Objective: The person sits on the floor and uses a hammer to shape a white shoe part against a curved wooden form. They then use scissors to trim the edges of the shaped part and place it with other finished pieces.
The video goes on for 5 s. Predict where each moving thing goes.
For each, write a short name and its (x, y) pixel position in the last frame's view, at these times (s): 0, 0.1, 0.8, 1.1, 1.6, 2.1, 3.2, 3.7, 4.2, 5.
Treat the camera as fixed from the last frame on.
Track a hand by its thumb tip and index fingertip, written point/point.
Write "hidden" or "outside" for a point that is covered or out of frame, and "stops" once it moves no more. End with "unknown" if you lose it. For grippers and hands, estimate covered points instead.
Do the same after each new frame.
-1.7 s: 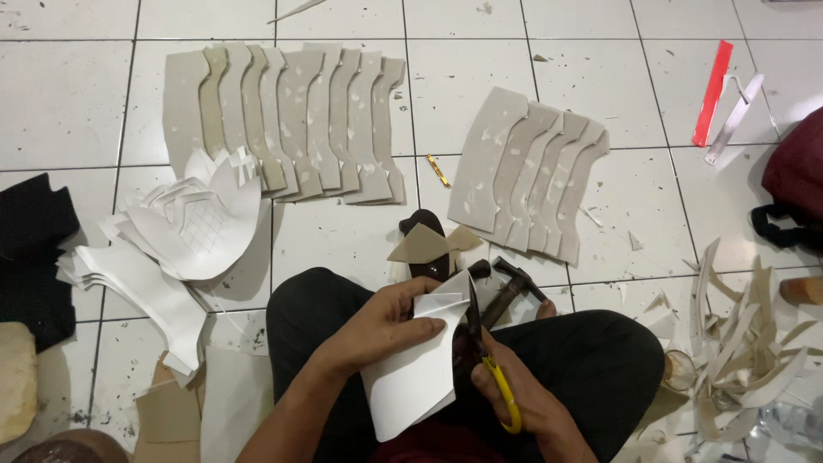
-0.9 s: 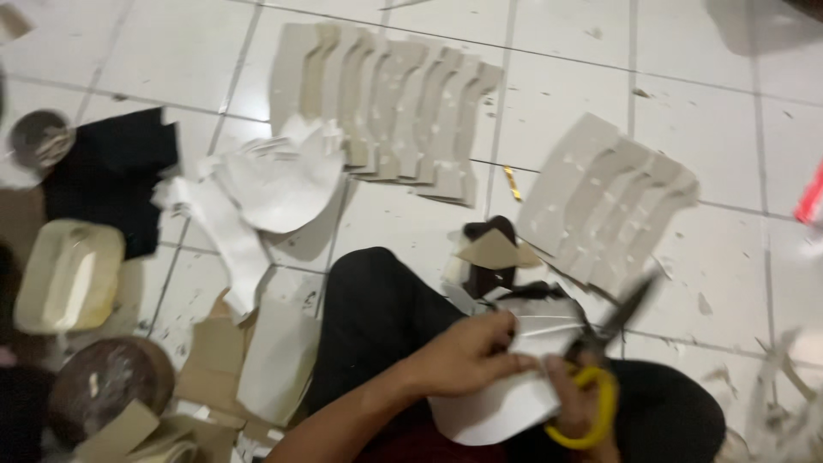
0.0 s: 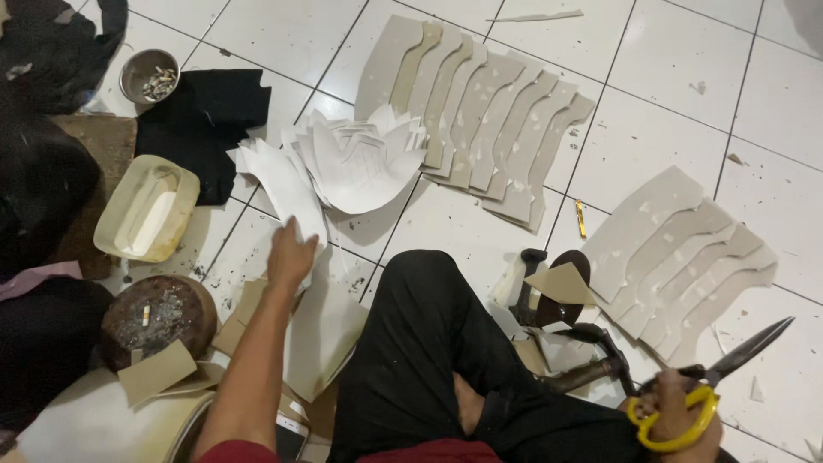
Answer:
yellow-handled scissors: (706, 381) (718, 380) (761, 416) (748, 419) (726, 409) stops
white shoe part with beige lining: (723, 302) (723, 302) (723, 302) (723, 302) (723, 302) (723, 302) (758, 317) (811, 360) (813, 258) (461, 248)
left hand: (316, 232)/(288, 215) (326, 239)/(295, 221) (467, 266)/(464, 254) (492, 265)/(472, 257) (488, 251)/(479, 247) (499, 231)/(489, 229) (688, 357)/(712, 344) (679, 353)/(692, 338) outside/(807, 281) (484, 257)/(473, 225)
right hand: (669, 369)/(660, 388) (680, 373)/(673, 395) (735, 423)/(758, 445) (734, 431)/(743, 444) (719, 335)/(721, 346) (718, 319)/(730, 322) (743, 325)/(744, 320) outside outside (560, 323)/(565, 299)

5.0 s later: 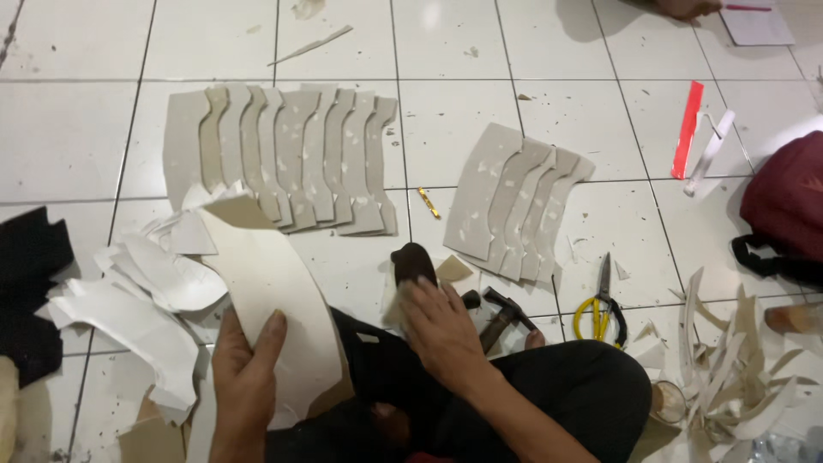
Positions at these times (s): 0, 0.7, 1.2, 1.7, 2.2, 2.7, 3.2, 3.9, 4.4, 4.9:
white shoe part with beige lining: (276, 309) (403, 316) (413, 319) (405, 327) (383, 337) (361, 350) stops
hammer: (502, 320) (491, 320) (514, 306) (539, 300) (527, 327) (463, 316) (463, 315) (452, 306) (457, 306) (444, 311)
left hand: (277, 316)/(264, 287) (412, 285)/(393, 279) (425, 269)/(426, 282) (404, 296)/(393, 285) (401, 324)/(405, 301) (413, 315)/(411, 293) (416, 306)/(417, 296) (414, 308)/(427, 296) stops
right hand: (406, 324)/(400, 300) (496, 319)/(510, 311) (497, 305)/(523, 301) (525, 302)/(541, 301) (509, 342)/(514, 334) (455, 336)/(456, 322) (456, 335)/(459, 305) (442, 320)/(451, 294) (442, 318)/(456, 289) (444, 324)/(445, 288)

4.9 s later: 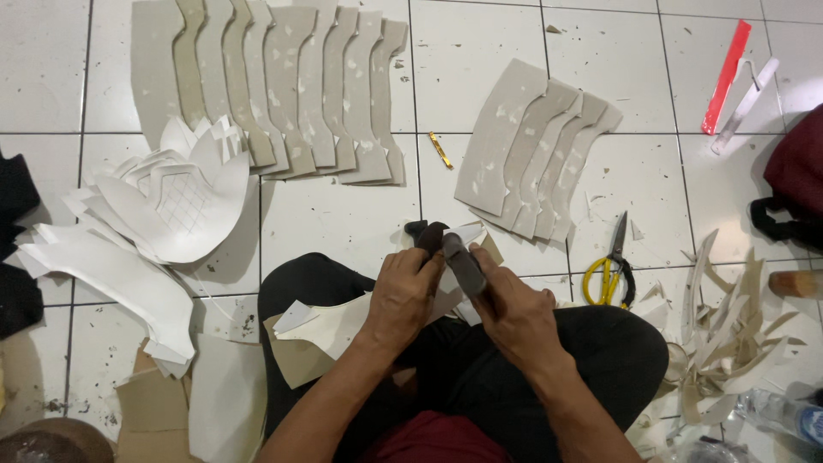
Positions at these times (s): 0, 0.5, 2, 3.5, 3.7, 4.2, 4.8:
white shoe part with beige lining: (368, 309) (367, 308) (418, 290) (422, 304) (426, 302) (443, 285) (447, 277)
hammer: (468, 271) (473, 264) (480, 254) (466, 271) (474, 281) (480, 263) (463, 266)
left hand: (437, 264)/(442, 257) (437, 265)/(435, 263) (454, 257)/(451, 246) (428, 279)/(427, 272) (432, 278)/(424, 267) (445, 257)/(443, 256) (439, 271)/(432, 261)
right hand: (467, 285)/(472, 247) (464, 279)/(475, 242) (484, 272)/(481, 247) (466, 290)/(479, 291) (470, 285)/(484, 302) (477, 278)/(468, 264) (460, 282)/(474, 286)

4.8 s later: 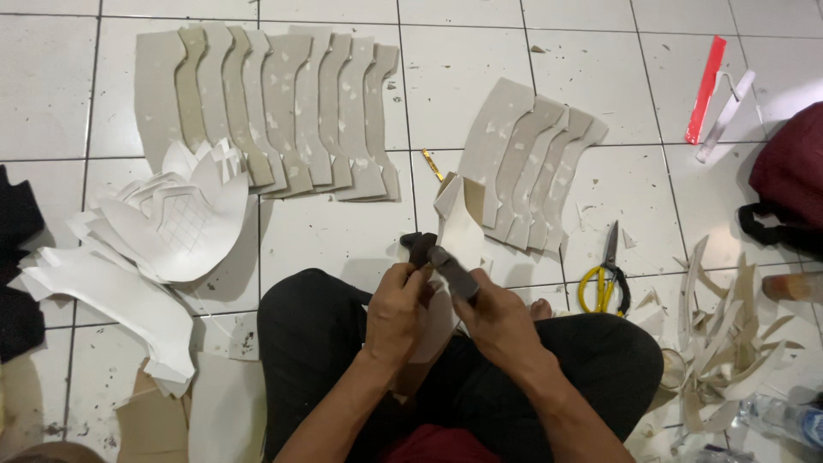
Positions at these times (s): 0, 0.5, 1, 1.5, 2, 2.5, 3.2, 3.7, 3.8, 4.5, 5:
white shoe part with beige lining: (441, 289) (440, 291) (440, 291) (446, 274) (449, 268) (449, 267) stops
left hand: (434, 283)/(426, 273) (432, 288)/(424, 282) (427, 297)/(421, 288) (425, 296)/(425, 287) (420, 281)/(425, 272) (433, 290)/(424, 278) (431, 286)/(427, 287) (433, 280)/(423, 277) (434, 280)/(424, 279) (428, 288)/(421, 289) (434, 280)/(427, 284)
right hand: (454, 293)/(467, 296) (460, 295)/(472, 305) (459, 305)/(466, 311) (455, 312)/(465, 316) (451, 281)/(464, 286) (453, 304)/(465, 309) (451, 312)/(464, 312) (460, 286)/(469, 297) (461, 294)/(462, 299) stops

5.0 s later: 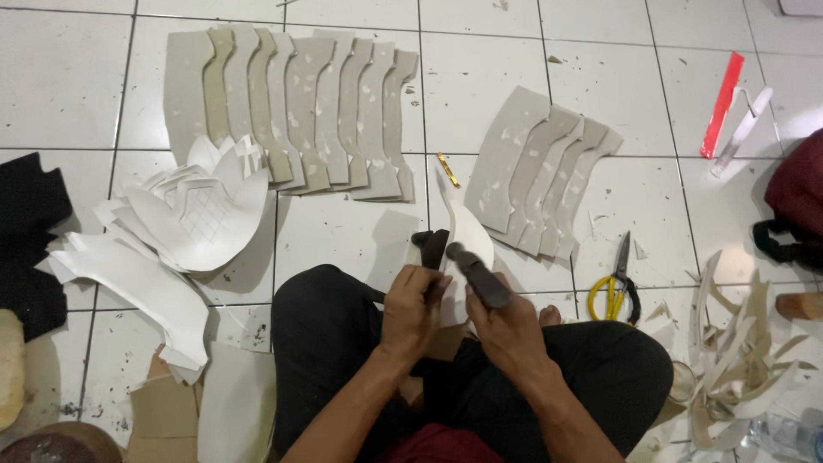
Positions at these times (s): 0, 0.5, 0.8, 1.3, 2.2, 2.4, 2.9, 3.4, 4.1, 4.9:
hammer: (480, 278) (479, 274) (473, 284) (476, 296) (477, 279) (465, 292) (474, 285) (469, 292) (464, 308) (509, 281)
left hand: (448, 278)/(441, 282) (446, 285)/(440, 278) (447, 286)/(438, 288) (446, 291)/(437, 296) (451, 291)/(441, 281) (446, 290)/(436, 285) (445, 293)/(437, 284) (442, 297)/(432, 281) (437, 300)/(427, 298) (443, 299)/(422, 285)
right hand: (471, 297)/(478, 303) (471, 286)/(479, 296) (466, 301)/(478, 310) (467, 307)/(475, 319) (472, 293)/(481, 300) (468, 310)/(475, 306) (468, 300)/(479, 308) (470, 314)/(479, 317) (464, 321)/(470, 319) (485, 295)/(493, 312)

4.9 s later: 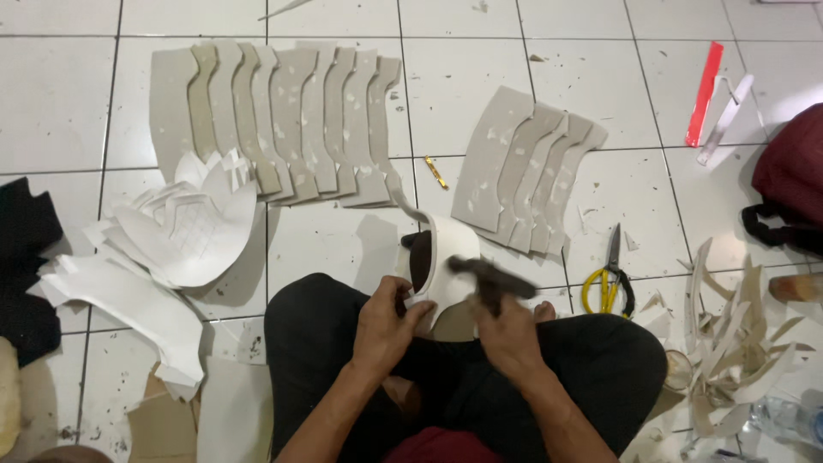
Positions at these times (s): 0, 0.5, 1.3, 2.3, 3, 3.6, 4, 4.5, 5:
white shoe part with beige lining: (453, 260) (460, 273) (535, 354) (487, 329) (479, 334) (491, 311) (497, 312) (476, 334) (487, 334)
hammer: (491, 283) (530, 278) (525, 290) (525, 290) (525, 290) (525, 290) (525, 290) (525, 290) hidden
left hand: (431, 304)/(411, 292) (439, 284)/(431, 275) (530, 450)/(556, 413) (462, 317)/(474, 296) (445, 294)/(445, 299) (492, 352)/(475, 309) (485, 350)/(471, 318) (448, 324)/(447, 308) (454, 325)/(441, 290)
right hand: (473, 297)/(483, 314) (529, 266)/(510, 276) (562, 337)/(536, 315) (507, 345)/(497, 325) (503, 368)/(507, 320) (496, 340)/(500, 309) (487, 348)/(491, 311) (492, 355)/(496, 318) (481, 355)/(492, 320)

